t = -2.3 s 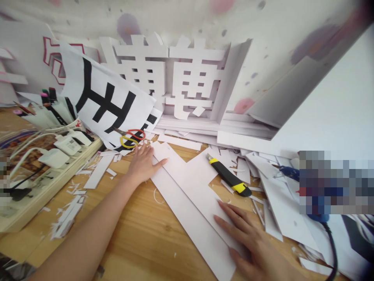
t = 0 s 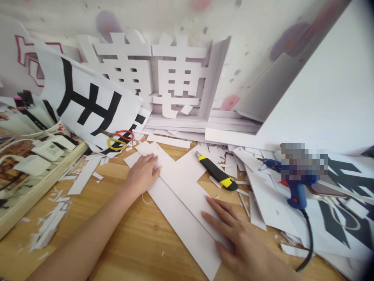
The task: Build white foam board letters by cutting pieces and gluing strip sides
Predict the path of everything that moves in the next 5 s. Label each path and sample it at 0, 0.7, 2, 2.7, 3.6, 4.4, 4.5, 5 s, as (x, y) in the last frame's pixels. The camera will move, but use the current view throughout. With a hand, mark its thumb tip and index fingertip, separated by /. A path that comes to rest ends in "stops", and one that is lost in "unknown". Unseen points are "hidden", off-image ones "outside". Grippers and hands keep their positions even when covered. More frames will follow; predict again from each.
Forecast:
yellow and black utility knife: (216, 172) (216, 172) (216, 172) (212, 169) (196, 156) (159, 147) stops
left hand: (160, 167)/(158, 157) (180, 182)/(155, 156) unknown
right hand: (225, 242)/(201, 214) (230, 247)/(203, 212) (222, 235)/(202, 214) (218, 177)/(214, 163) (201, 158)/(196, 148) (161, 146)/(157, 143) (161, 147)/(157, 143) (161, 146)/(159, 146)

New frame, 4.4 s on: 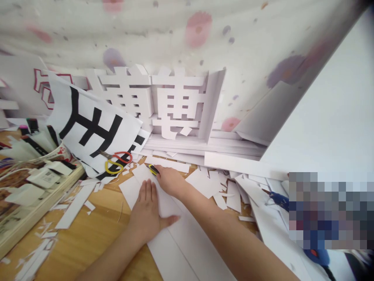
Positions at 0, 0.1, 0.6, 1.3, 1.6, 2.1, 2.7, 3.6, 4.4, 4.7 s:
long white foam board strip: (191, 234) (190, 234) (190, 236) (190, 237) (191, 237) (191, 238) (195, 244) (194, 245) (193, 246) (190, 247)
yellow and black utility knife: (157, 173) (157, 172) (157, 173) (160, 179) (162, 181) (165, 185) (171, 190) (183, 204) (189, 212) (195, 211)
right hand: (158, 173)/(155, 168) (158, 174)/(155, 168) (158, 173)/(156, 172) (166, 181)/(161, 180) (168, 183)/(161, 179) (169, 188)/(164, 182) (179, 194)/(171, 190) (189, 210)/(183, 203) (200, 225)/(188, 203) (201, 216)/(194, 199)

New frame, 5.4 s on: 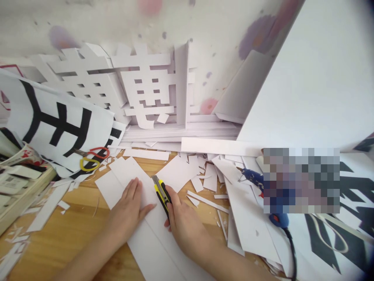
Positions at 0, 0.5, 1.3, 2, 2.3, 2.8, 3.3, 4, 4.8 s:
long white foam board strip: (165, 227) (172, 230) (172, 234) (171, 235) (170, 233) (170, 234) (169, 233) (170, 234) (173, 235)
yellow and black utility knife: (165, 198) (162, 193) (153, 189) (158, 194) (159, 194) (162, 197) (163, 196) (163, 198) (172, 207)
left hand: (154, 203)/(141, 182) (159, 216)/(140, 183) (155, 213)/(141, 183) (158, 215)/(141, 183) (159, 216)/(141, 183) stops
right hand: (170, 207)/(165, 189) (165, 199)/(160, 186) (160, 210)/(153, 182) (170, 214)/(156, 188) (177, 215)/(159, 190) (181, 224)/(163, 195) (179, 223)/(163, 190) (180, 219)/(162, 191) (191, 228)/(175, 212)

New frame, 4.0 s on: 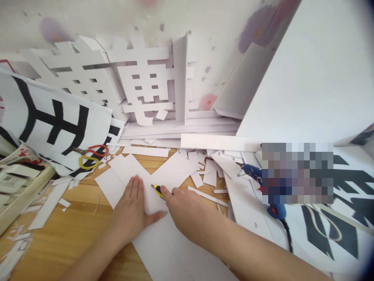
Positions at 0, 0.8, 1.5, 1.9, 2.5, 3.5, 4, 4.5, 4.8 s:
long white foam board strip: (171, 229) (173, 230) (175, 231) (176, 230) (175, 226) (180, 232) (183, 235) stops
yellow and black utility knife: (163, 194) (172, 203) (183, 215) (186, 210) (181, 208) (186, 208) (182, 213) stops
left hand: (160, 212)/(140, 181) (162, 212)/(139, 180) (163, 211)/(139, 180) (162, 211)/(139, 179) (164, 210)/(143, 182) (176, 224)/(147, 189) stops
right hand: (180, 214)/(163, 187) (191, 222)/(175, 207) (212, 242)/(182, 213) (199, 229)/(185, 204) (188, 217)/(181, 196) (192, 217)/(182, 198) (193, 223)/(181, 207) (194, 227)/(180, 206) (195, 230)/(180, 208)

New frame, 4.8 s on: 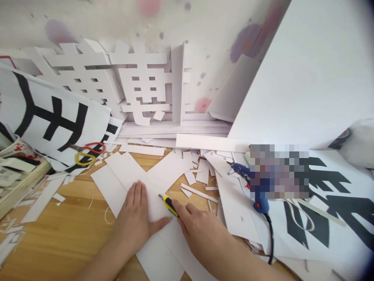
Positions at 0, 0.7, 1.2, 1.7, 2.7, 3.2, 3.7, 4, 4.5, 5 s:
long white foam board strip: (174, 229) (175, 231) (174, 232) (174, 231) (178, 232) (178, 233) (179, 233) (177, 232) (173, 227) (194, 196)
T-shaped white foam board piece: (153, 243) (153, 243) (153, 243) (153, 243) (153, 243) (153, 243) (153, 243) (153, 243) (138, 223) (146, 218)
yellow and black utility knife: (174, 208) (174, 213) (186, 220) (204, 213) (223, 238) (233, 256) (246, 280) (215, 229) (173, 269) (173, 269)
left hand: (166, 217)/(143, 185) (168, 217)/(143, 185) (168, 216)/(143, 184) (168, 217)/(143, 184) (169, 218)/(142, 184) (168, 217)/(142, 184) (168, 217)/(142, 184) (155, 204)/(141, 181) (117, 178)/(111, 168) (113, 179)/(108, 169)
right hand: (186, 222)/(173, 202) (193, 222)/(177, 205) (206, 232)/(183, 212) (223, 245)/(194, 230) outside/(207, 240) unknown

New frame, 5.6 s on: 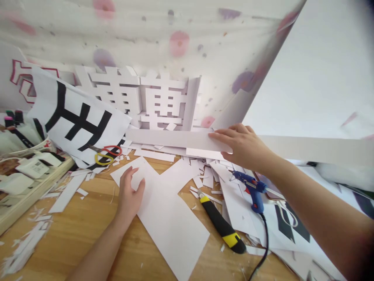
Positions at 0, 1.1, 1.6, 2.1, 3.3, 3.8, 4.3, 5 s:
long white foam board strip: (213, 142) (193, 153) stops
T-shaped white foam board piece: (166, 211) (166, 211) (164, 207) (152, 194) (152, 210) (149, 193) (150, 209) (154, 209)
left hand: (143, 178)/(139, 168) (140, 179)/(139, 170) (120, 171)/(116, 167) (121, 168)/(128, 170) (104, 173)/(101, 170) (32, 182)/(31, 170) (36, 185)/(21, 185) (140, 200)/(136, 183)
right hand: (223, 150)/(210, 136) (193, 166)/(188, 156) (176, 207)/(177, 198) (166, 194)/(166, 195) (165, 206)/(165, 208) (187, 196)/(187, 206) (179, 200)/(180, 209) (185, 200)/(183, 204)

